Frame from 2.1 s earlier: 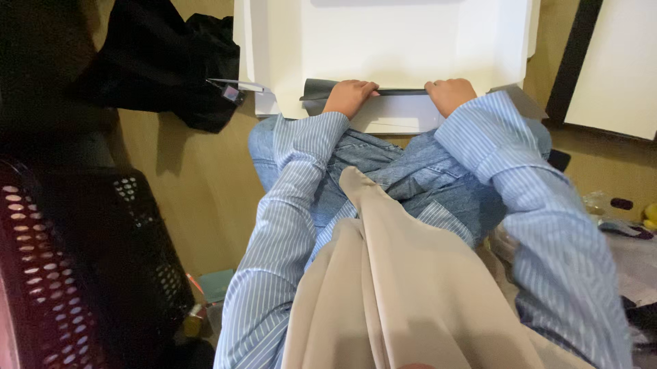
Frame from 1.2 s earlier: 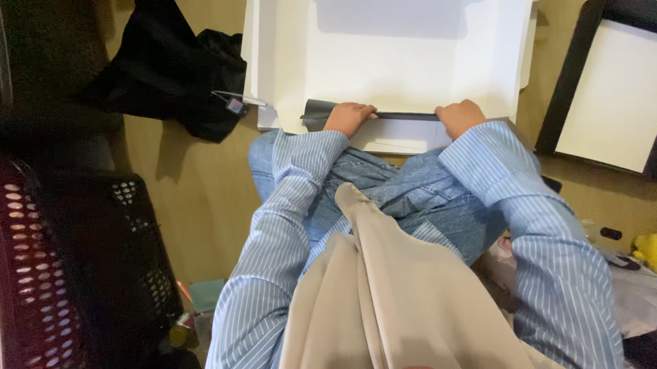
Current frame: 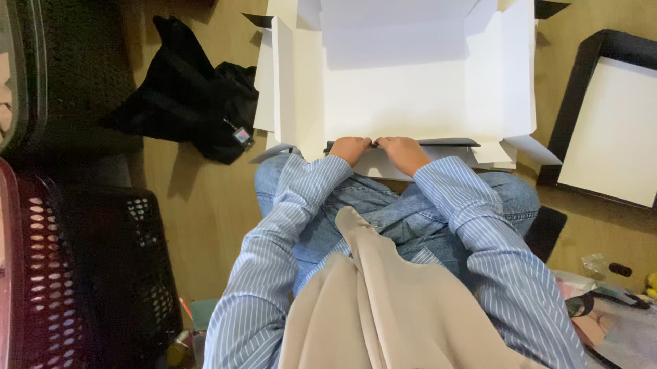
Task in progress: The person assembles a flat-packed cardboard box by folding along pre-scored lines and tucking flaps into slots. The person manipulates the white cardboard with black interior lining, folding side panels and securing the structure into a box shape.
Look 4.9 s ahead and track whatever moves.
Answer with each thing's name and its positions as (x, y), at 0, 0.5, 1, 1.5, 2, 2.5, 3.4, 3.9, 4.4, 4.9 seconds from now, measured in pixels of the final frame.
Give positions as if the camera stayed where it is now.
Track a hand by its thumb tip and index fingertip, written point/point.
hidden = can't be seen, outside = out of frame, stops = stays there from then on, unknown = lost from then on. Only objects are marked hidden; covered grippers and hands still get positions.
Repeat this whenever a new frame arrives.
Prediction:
white and black foldable cardboard box: (398, 84) (399, 83) (407, 83) (397, 74) (395, 76) (390, 91) stops
left hand: (361, 148)/(364, 144) (344, 150)/(349, 147) (338, 156)/(344, 148) (337, 147)/(342, 128) (365, 157)/(372, 129) (366, 144)/(374, 124) (364, 149)/(369, 137) stops
right hand: (385, 148)/(380, 143) (374, 148)/(368, 143) (369, 150)/(366, 143) (402, 139)/(402, 133) (384, 137)/(389, 135) (386, 138)/(392, 129) (385, 162)/(385, 138) (396, 154)/(391, 143) (404, 155)/(404, 146) (420, 158)/(416, 146)

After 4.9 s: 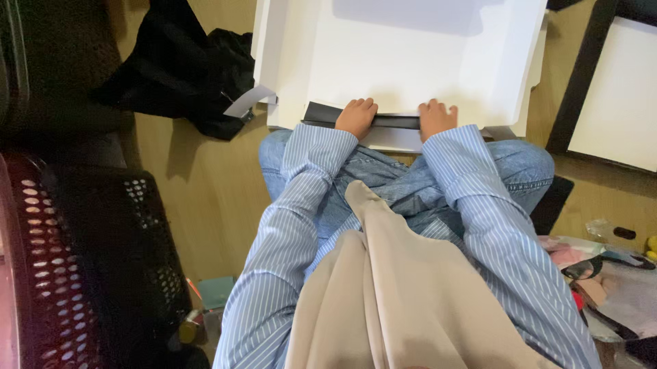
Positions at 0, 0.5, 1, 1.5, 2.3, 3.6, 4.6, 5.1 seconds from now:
white and black foldable cardboard box: (395, 53) (391, 52) (390, 47) (400, 40) (410, 46) (422, 47) (415, 32) (450, 41)
left hand: (368, 119)/(372, 111) (366, 119)/(370, 111) (369, 117)/(372, 109) (371, 116)/(374, 111) (370, 118)/(371, 116) (352, 125)/(353, 116) (410, 127)/(415, 115) (383, 119)/(392, 100)
right hand: (427, 127)/(423, 114) (438, 125)/(437, 115) (417, 123)/(411, 110) (402, 118)/(398, 113) (392, 119)/(389, 117) (388, 125)/(381, 113) outside unknown

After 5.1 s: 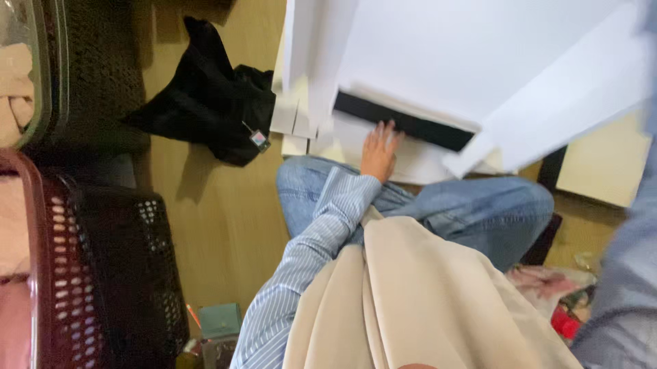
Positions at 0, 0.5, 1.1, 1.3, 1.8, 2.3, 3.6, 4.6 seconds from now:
white and black foldable cardboard box: (457, 91) (521, 121) (439, 127) (437, 138) (442, 176) (414, 146) (398, 165) (408, 175)
left hand: (389, 154)/(400, 137) (380, 194)/(383, 178) (415, 224)/(427, 215) (412, 205)/(422, 196) (403, 210)/(397, 206) (374, 222)/(395, 158) (366, 232)/(380, 202) (373, 229)/(385, 212)

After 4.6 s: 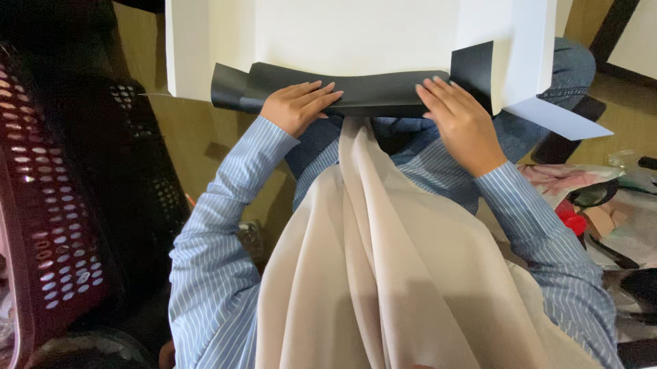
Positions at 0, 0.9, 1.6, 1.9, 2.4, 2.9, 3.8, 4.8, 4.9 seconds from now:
white and black foldable cardboard box: (359, 39) (382, 10) (407, 8) (404, 11) (411, 20) (394, 32) (394, 30) (393, 33) (391, 37)
left hand: (326, 114)/(336, 90) (356, 89)/(368, 69) (381, 99)/(388, 75) (364, 106)/(367, 79) (365, 116)/(371, 94) (339, 127)/(338, 110) (327, 121)/(314, 118) (372, 131)/(371, 86) (372, 125)/(372, 79)
right hand: (427, 115)/(423, 94) (447, 83)/(440, 67) (430, 93)/(421, 75) (427, 99)/(419, 80) (383, 116)/(382, 102) (354, 125)/(357, 117) (354, 120)/(354, 109) (409, 128)/(402, 88) (400, 125)/(394, 82)

